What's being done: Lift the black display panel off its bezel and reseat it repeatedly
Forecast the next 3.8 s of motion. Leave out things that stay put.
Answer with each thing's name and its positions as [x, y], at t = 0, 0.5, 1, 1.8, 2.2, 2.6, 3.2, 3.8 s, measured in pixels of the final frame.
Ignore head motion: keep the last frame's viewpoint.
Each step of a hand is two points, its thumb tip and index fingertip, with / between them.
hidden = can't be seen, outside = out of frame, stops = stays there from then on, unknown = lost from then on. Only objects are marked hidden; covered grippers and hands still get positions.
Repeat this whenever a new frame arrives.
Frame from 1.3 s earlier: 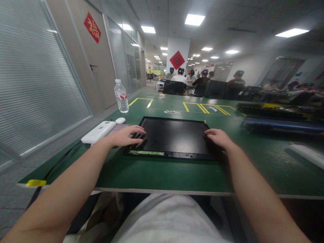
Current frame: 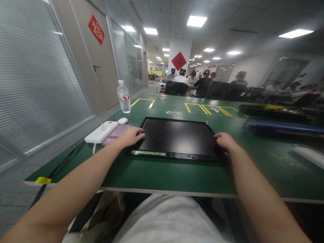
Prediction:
left hand: [144, 134]/[145, 133] [146, 133]/[145, 135] [141, 134]/[142, 137] [137, 135]/[144, 130] [140, 132]/[142, 123] [144, 130]/[142, 123] [146, 133]/[145, 125] [145, 132]/[145, 123]

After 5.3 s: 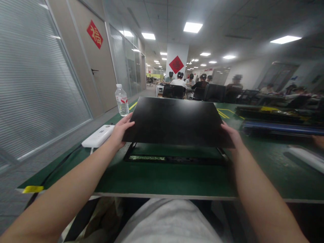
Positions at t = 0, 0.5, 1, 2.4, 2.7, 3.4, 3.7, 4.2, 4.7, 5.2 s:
black display panel: [177, 122] [203, 123] [226, 125] [227, 130] [224, 129] [223, 129] [225, 128] [217, 123] [199, 124] [176, 126]
left hand: [136, 123]/[136, 113] [137, 129]/[138, 124] [140, 132]/[139, 126] [135, 141]/[142, 135] [135, 142]/[143, 136] [135, 141]/[143, 136] [135, 141]/[143, 136] [135, 142]/[142, 135] [137, 122]/[141, 125] [136, 124]/[135, 121]

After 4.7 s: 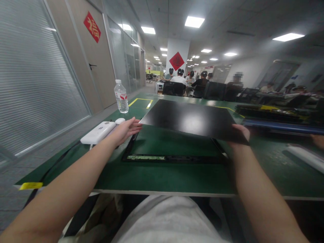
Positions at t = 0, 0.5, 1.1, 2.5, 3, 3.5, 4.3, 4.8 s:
black display panel: [199, 122] [176, 123] [162, 125] [170, 131] [171, 131] [171, 132] [172, 135] [171, 136]
left hand: [136, 119]/[140, 122] [135, 121]/[135, 118] [128, 119]/[128, 116] [140, 127]/[139, 124] [141, 128]/[140, 125] [142, 129]/[141, 126] [143, 133]/[142, 130] [144, 134]/[143, 132]

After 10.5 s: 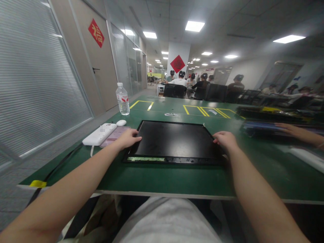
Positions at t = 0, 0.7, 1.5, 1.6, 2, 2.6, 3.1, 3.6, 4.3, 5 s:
left hand: [144, 139]/[141, 137] [144, 140]/[141, 138] [146, 148]/[148, 136] [145, 151]/[150, 138] [144, 156]/[151, 141] [144, 155]/[151, 140] [142, 155]/[152, 140] [142, 155]/[152, 142] [141, 138]/[145, 135] [134, 140]/[144, 137]

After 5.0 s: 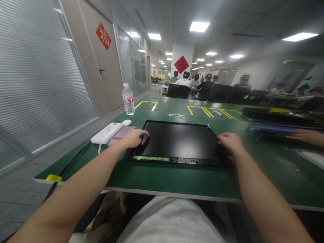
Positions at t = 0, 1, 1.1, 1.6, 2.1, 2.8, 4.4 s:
black display panel: [178, 140] [177, 141] [177, 141] [176, 137] [176, 138] [176, 137] [189, 127]
left hand: [139, 140]/[149, 137] [139, 140]/[146, 133] [138, 140]/[147, 133] [143, 133]/[144, 124] [148, 134]/[144, 127] [148, 133]/[146, 126] [144, 122]/[147, 123]
right hand: [219, 138]/[217, 139] [221, 142]/[219, 142] [220, 143]/[218, 143] [219, 143]/[217, 142] [218, 142]/[217, 142] [218, 142]/[217, 142] [232, 124]/[220, 123]

